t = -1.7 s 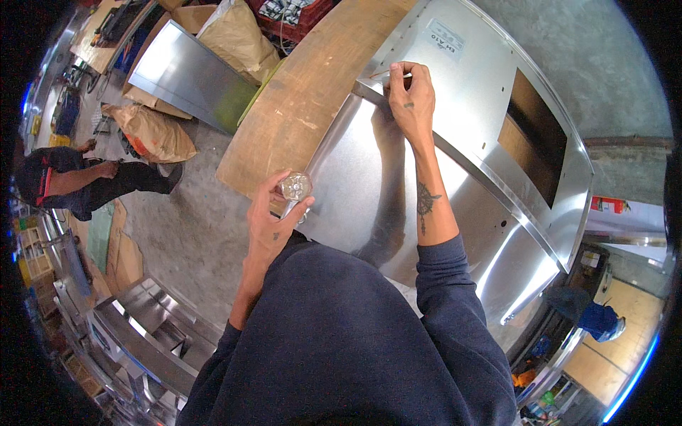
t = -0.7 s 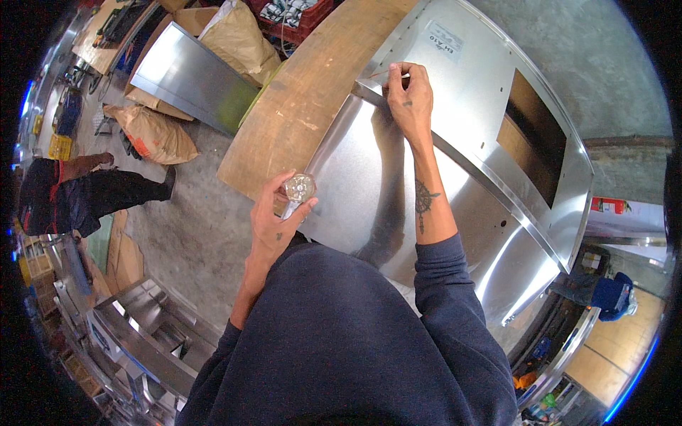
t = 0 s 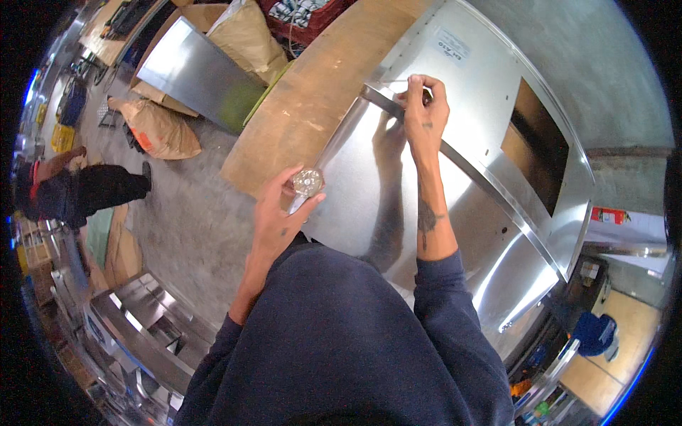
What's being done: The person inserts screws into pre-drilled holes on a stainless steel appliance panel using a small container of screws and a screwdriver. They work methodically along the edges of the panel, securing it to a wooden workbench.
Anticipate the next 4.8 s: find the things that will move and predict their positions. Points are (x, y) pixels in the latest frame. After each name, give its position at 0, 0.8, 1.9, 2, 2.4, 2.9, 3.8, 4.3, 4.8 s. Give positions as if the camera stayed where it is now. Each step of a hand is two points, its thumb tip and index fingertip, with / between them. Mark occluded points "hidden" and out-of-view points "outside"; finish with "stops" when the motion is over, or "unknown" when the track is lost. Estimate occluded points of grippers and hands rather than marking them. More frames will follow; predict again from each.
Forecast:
small shiny metal cup: (307, 183) (317, 160) (327, 163) (328, 162) (331, 157) (327, 159) (346, 139) (342, 149) (326, 157)
thin applicator stick: (397, 81) (349, 136) (390, 84) (390, 83) (389, 83) (388, 85) (377, 120) (356, 136) (413, 61)
left hand: (318, 197)/(298, 166) (327, 175)/(309, 140) (335, 181)/(323, 145) (335, 180)/(325, 144) (337, 176)/(327, 139) (337, 178)/(323, 142) (354, 158)/(340, 121) (354, 166)/(337, 127) (338, 173)/(318, 137)
right hand: (408, 79)/(407, 83) (361, 133)/(365, 128) (401, 78)/(404, 80) (401, 79)/(404, 80) (398, 81)/(402, 79) (400, 80)/(402, 81) (389, 120)/(392, 116) (365, 143)/(367, 134) (424, 55)/(424, 60)

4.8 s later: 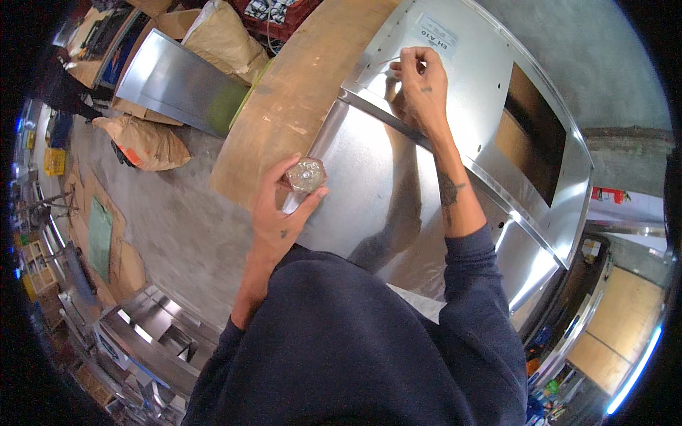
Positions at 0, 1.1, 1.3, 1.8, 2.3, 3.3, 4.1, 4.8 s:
thin applicator stick: (392, 60) (378, 62) (379, 62) (379, 62) (379, 62) (374, 107) (392, 78) (390, 45)
right hand: (403, 52)/(405, 57) (390, 52)/(390, 57) (390, 52)/(389, 56) (391, 52)/(390, 56) (390, 52)/(390, 56) (386, 100)/(389, 100) (402, 75)/(404, 78) (402, 35)/(404, 40)

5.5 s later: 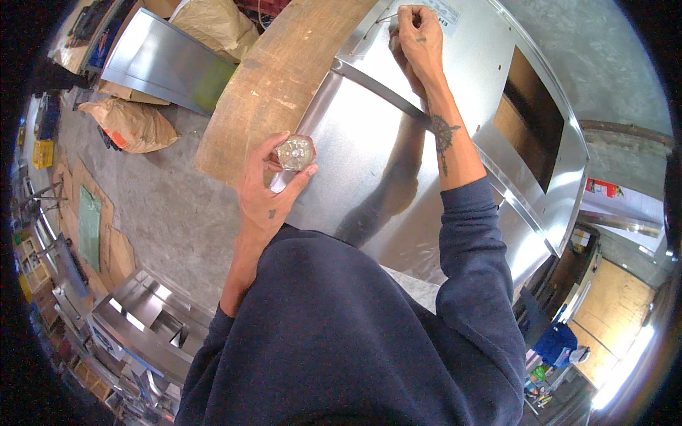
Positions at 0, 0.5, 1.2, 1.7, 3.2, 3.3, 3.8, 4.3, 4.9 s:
thin applicator stick: (388, 18) (389, 18) (387, 18) (404, 20) (400, 6) stops
right hand: (399, 8)/(401, 12) (399, 8)/(402, 13) (400, 9)/(402, 15) (417, 16)/(414, 24) outside/(415, 4) stops

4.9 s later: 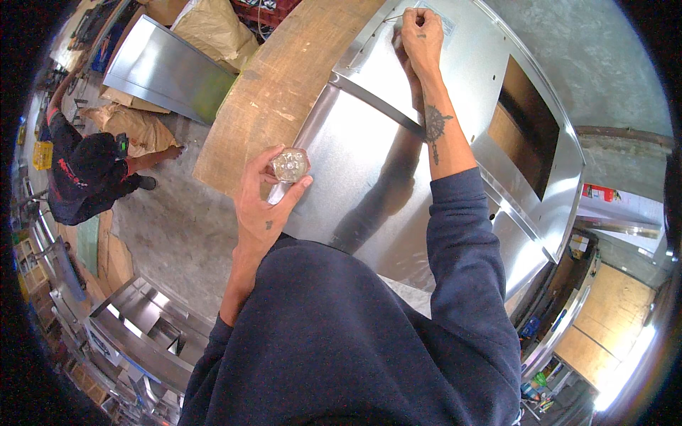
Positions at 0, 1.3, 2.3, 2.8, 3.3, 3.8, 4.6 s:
small shiny metal cup: (290, 166) (304, 154) (292, 163) (292, 164) (293, 164) (294, 163) (300, 154)
thin applicator stick: (394, 17) (310, 142) (402, 8) (403, 7) (401, 7) (399, 7) (305, 141)
left hand: (304, 180)/(279, 148) (315, 170)/(289, 132) (307, 177)/(282, 144) (306, 177)/(283, 145) (307, 178)/(284, 144) (309, 177)/(284, 143) (315, 172)/(288, 133)
right hand: (406, 10)/(408, 15) (329, 138)/(331, 129) (412, 1)/(415, 5) (411, 1)/(415, 4) (411, 1)/(414, 4) (411, 2)/(414, 6) (319, 153)/(316, 140)

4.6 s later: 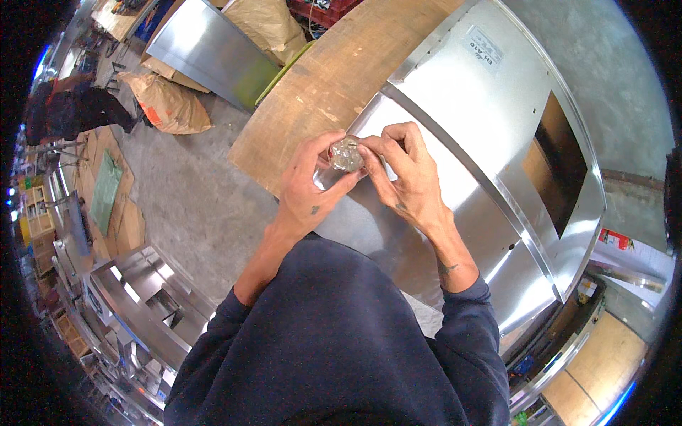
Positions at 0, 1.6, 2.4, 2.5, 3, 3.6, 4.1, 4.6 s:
small shiny metal cup: (345, 155) (337, 167) (339, 162) (342, 161) (346, 143) (345, 143) (332, 158) (334, 159)
thin applicator stick: (355, 144) (462, 23) (463, 21) (467, 22) (439, 71) (371, 123) (481, 14) (473, 15)
left hand: (356, 176)/(338, 133) (348, 181)/(332, 144) (349, 179)/(333, 141) (349, 178)/(334, 141) (358, 163)/(337, 122) (356, 161)/(340, 121) (343, 173)/(324, 135) (340, 175)/(324, 140)
right hand: (366, 158)/(365, 145) (473, 19)/(474, 23) (474, 17)/(476, 19) (476, 18)/(478, 20) (444, 71)/(445, 69) (389, 123)/(392, 113) (494, 13)/(492, 20) (484, 10)/(486, 15)

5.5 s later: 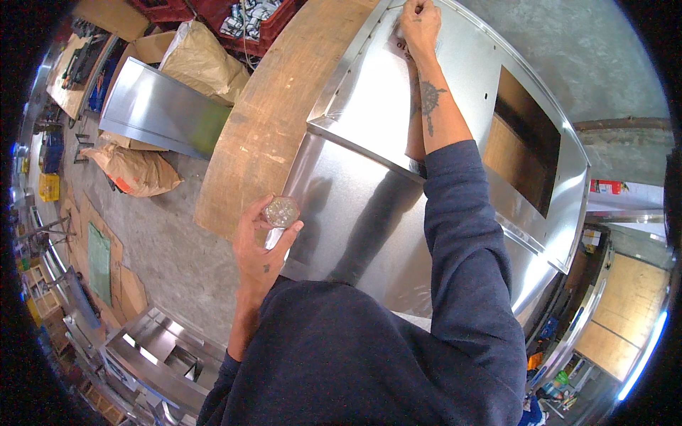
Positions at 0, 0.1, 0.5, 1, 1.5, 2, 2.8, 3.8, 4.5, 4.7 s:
small shiny metal cup: (281, 213) (281, 214) (281, 215) (279, 215) (279, 210) (280, 189) (282, 195) (274, 206) stops
thin applicator stick: (395, 6) (394, 6) (395, 7) (392, 8) (415, 2) (301, 177) outside outside outside outside
left hand: (296, 226)/(269, 196) (296, 225)/(268, 196) (295, 226)/(268, 197) (294, 227)/(267, 199) (296, 223)/(268, 194) (300, 204)/(266, 172) (296, 210)/(266, 178) (288, 217)/(259, 191) stops
right hand: outside/(407, 3) outside/(407, 3) outside/(407, 3) outside/(408, 4) outside/(425, 7) (319, 177)/(317, 164) outside outside stops

